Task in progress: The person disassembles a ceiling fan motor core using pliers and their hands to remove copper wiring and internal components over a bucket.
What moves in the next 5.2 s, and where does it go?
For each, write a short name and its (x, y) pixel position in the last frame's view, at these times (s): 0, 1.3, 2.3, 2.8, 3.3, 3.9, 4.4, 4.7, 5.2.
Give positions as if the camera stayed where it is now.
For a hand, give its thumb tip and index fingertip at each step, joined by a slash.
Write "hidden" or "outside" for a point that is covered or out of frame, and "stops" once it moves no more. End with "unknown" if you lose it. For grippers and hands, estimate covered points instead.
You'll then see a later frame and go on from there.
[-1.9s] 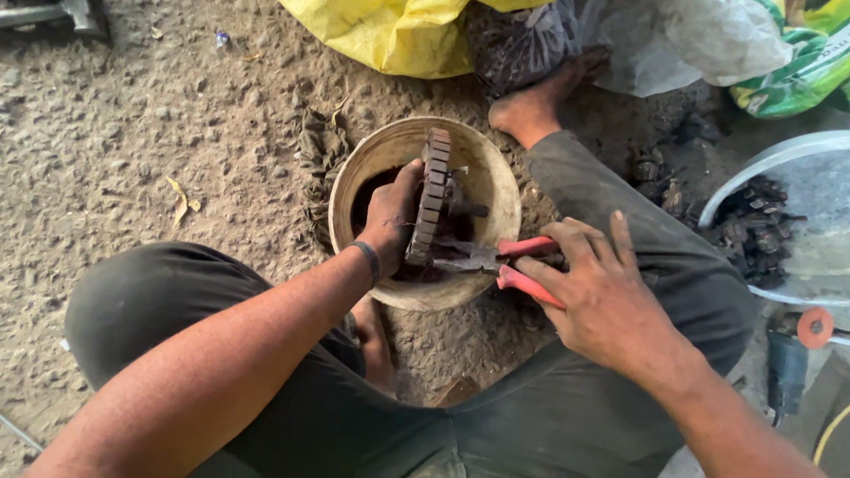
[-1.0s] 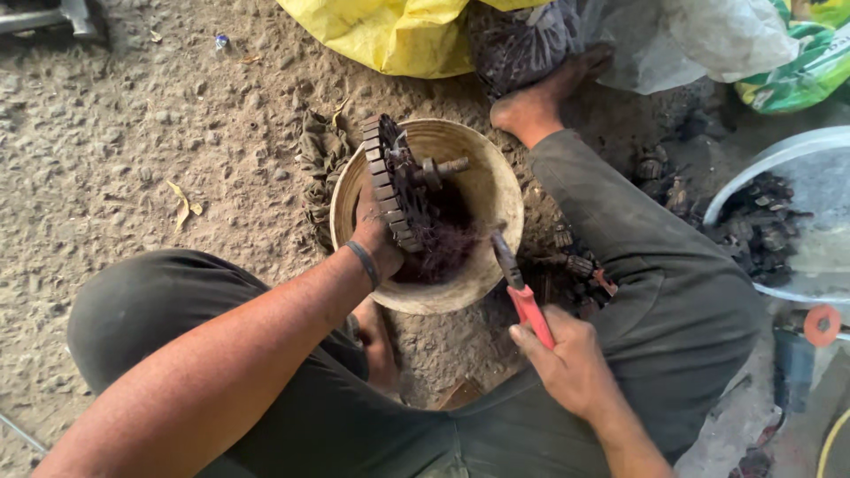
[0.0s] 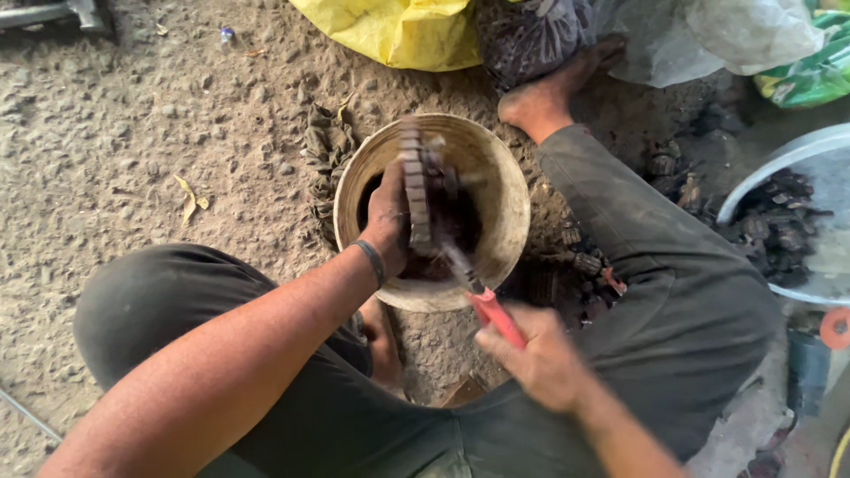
round slotted metal fan motor core: (418, 187) (416, 176) (405, 161) (416, 172) (415, 161) (426, 178) (422, 178) (430, 177) (415, 187)
red-handled pliers: (482, 297) (495, 265) (487, 346) (494, 273) (515, 310) (499, 278) (461, 325) (480, 321) (513, 286)
left hand: (402, 154)/(429, 176) (399, 151)/(422, 155) (382, 133)/(414, 148) (397, 136)/(423, 152) (385, 128)/(418, 146) (399, 141)/(425, 154) (405, 146)/(431, 159) (411, 144)/(436, 166) (403, 155)/(437, 173)
right hand: (477, 337)/(483, 339) (520, 313)/(512, 276) (480, 386)/(479, 387) (520, 319)/(514, 276) (506, 345)/(517, 332) (517, 328)/(515, 290) (462, 377)/(463, 391) (476, 365)/(487, 359) (524, 337)/(514, 290)

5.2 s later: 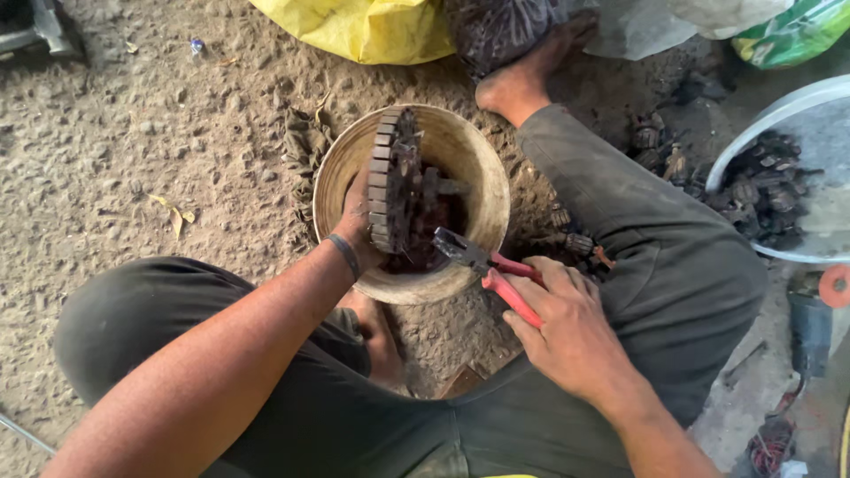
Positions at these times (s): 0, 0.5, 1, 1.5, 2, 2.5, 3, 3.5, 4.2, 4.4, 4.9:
round slotted metal fan motor core: (393, 182) (403, 190) (407, 193) (387, 175) (386, 174) (400, 189) stops
red-handled pliers: (494, 270) (473, 256) (479, 259) (431, 295) (497, 309) (471, 264) (469, 287) (500, 278) (466, 266) (468, 270) (472, 272)
left hand: (378, 151)/(414, 166) (389, 156)/(422, 176) (392, 159)/(421, 180) (376, 167)/(428, 177) (371, 155)/(407, 166) (383, 157)/(417, 174) (384, 158)/(416, 174) (377, 164)/(415, 176) (393, 166)/(416, 174) stops
right hand: (510, 319)/(496, 274) (503, 304)/(490, 262) (506, 308)/(509, 272) (457, 330)/(446, 361) (494, 353)/(499, 342) (493, 313)/(479, 265) (467, 324)/(491, 329) (504, 322)/(506, 292) (478, 316)/(470, 269) (484, 315)/(487, 290) (490, 319)/(481, 275)

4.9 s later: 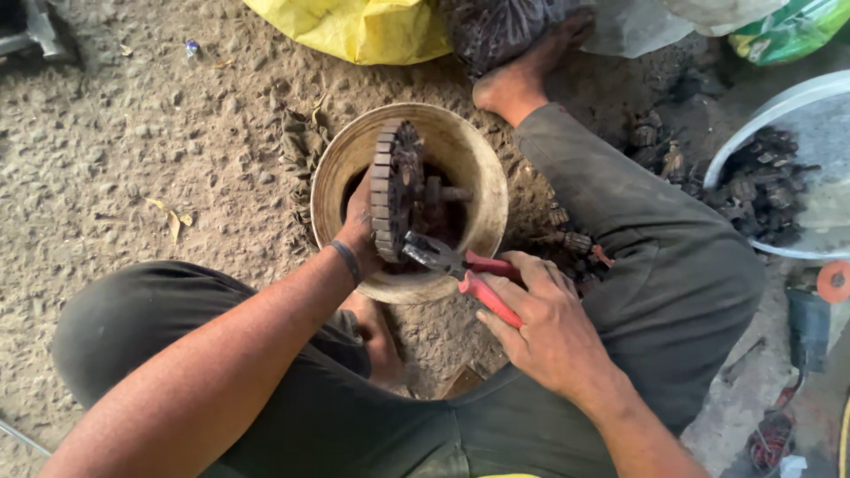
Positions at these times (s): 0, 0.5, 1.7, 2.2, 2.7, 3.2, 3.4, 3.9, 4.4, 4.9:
round slotted metal fan motor core: (396, 190) (393, 187) (434, 227) (435, 214) (453, 207) (457, 204) (457, 201) (446, 192) (418, 184) (364, 186)
red-handled pliers: (470, 272) (467, 276) (511, 214) (457, 153) (513, 125) (528, 125) (525, 124) (513, 117) (560, 142) (487, 295)
left hand: (390, 162)/(412, 169) (378, 160)/(407, 171) (471, 226)/(432, 202) (475, 185)/(442, 161) (418, 148)/(420, 122) (385, 116)/(423, 158) (357, 107)/(429, 160) (385, 113)/(426, 144) (351, 124)/(413, 146) (379, 156)/(412, 163)
right hand: (489, 318)/(479, 275) (483, 315)/(494, 294) (506, 262)/(517, 221) (456, 210)/(467, 186) (507, 187)/(501, 154) (516, 183)/(510, 143) (518, 173)/(508, 147) (505, 161)/(499, 139) (542, 214)/(543, 225) (483, 332)/(484, 298)

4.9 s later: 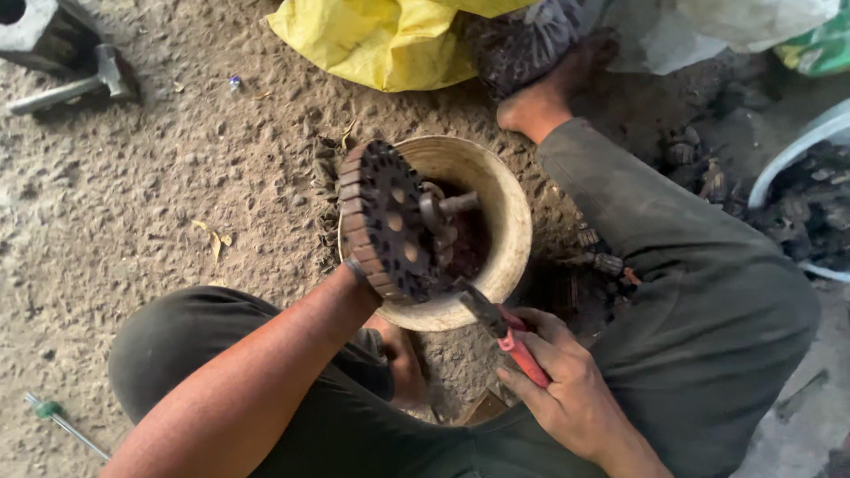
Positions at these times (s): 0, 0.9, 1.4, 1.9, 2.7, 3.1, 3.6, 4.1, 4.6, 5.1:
round slotted metal fan motor core: (390, 220) (399, 223) (370, 199) (362, 206) (392, 234) (396, 239) (396, 239) (385, 228) (396, 240) (404, 242)
red-handled pliers: (510, 335) (487, 340) (469, 340) (506, 327) (484, 334) (492, 338) (495, 347) (513, 318) (501, 301) (500, 318)
left hand: (406, 192)/(438, 198) (356, 161)/(407, 184) (344, 153)/(390, 155) (383, 186)/(414, 182) (399, 208)/(444, 212) (400, 198)/(447, 212) (401, 212)/(443, 218) (393, 204)/(422, 207) (413, 213)/(440, 222) (419, 210)/(446, 222)
right hand: (504, 374)/(507, 337) (482, 383)/(488, 371) (470, 384)/(468, 405) (508, 371)/(505, 329) (490, 379)/(504, 377) (499, 383)/(500, 382) (498, 394)/(515, 399) (525, 362)/(520, 323) (510, 333)/(509, 303) (505, 346)/(516, 315)

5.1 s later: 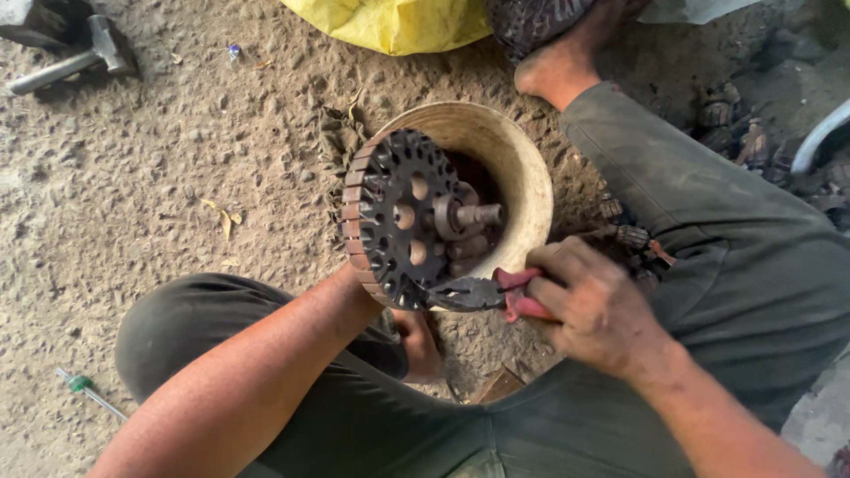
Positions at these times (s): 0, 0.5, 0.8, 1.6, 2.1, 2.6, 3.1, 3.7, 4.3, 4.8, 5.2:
round slotted metal fan motor core: (402, 218) (422, 179) (449, 145) (455, 161) (460, 166) (435, 150) (458, 163) (438, 153) (447, 163) (464, 159) (423, 141)
red-handled pliers: (507, 293) (510, 286) (524, 275) (508, 300) (516, 288) (512, 319) (490, 289) (497, 319) (517, 283) (508, 260) (513, 310)
left hand: (416, 182)/(447, 194) (363, 144)/(435, 153) (387, 124)/(433, 131) (433, 127)/(410, 145) (443, 128)/(413, 149) (409, 112)/(383, 142) (452, 136)/(407, 155) (411, 113)/(391, 142) (437, 128)/(397, 151) (475, 162)/(424, 165) (401, 102)/(375, 136)
right hand: (513, 322)/(524, 290) (494, 312)/(505, 300) (505, 314)/(510, 318) (529, 343)/(509, 350) (516, 321)/(520, 344) (506, 360)/(520, 375) (517, 313)/(497, 336) (497, 363)/(504, 379) (515, 335)/(540, 341) (512, 303)/(537, 309) (507, 352)/(515, 357)

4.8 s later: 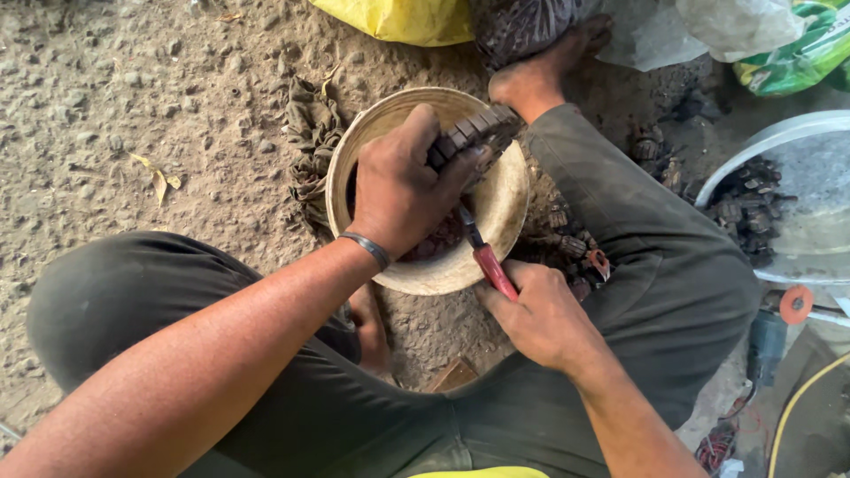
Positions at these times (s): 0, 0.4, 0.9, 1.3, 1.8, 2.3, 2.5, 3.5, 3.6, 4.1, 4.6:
round slotted metal fan motor core: (467, 146) (417, 125) (451, 151) (459, 148) (417, 123) (435, 131) (439, 132) (412, 160) (412, 164) (448, 147) (377, 139)
red-handled pliers: (483, 252) (478, 302) (488, 259) (469, 252) (481, 298) (481, 278) (480, 278) (499, 296) (493, 299) (509, 286) (496, 297)
left hand: (477, 151)/(428, 146) (403, 82)/(370, 111) (448, 125)/(400, 136) (465, 143)/(416, 142) (389, 78)/(372, 104) (393, 85)/(381, 119) (397, 82)/(390, 106) (357, 80)/(426, 119) (358, 88)/(431, 116) (378, 86)/(406, 98) (339, 96)/(422, 124)
right hand: (485, 293)/(505, 301) (472, 342)/(477, 347) (487, 303)/(500, 293) (470, 296)/(487, 285) (477, 336)/(487, 341) (475, 329)/(468, 291) (466, 328)/(461, 313) (513, 361)/(513, 306) (508, 364)/(503, 307) (525, 362)/(502, 337) (519, 354)/(503, 317)

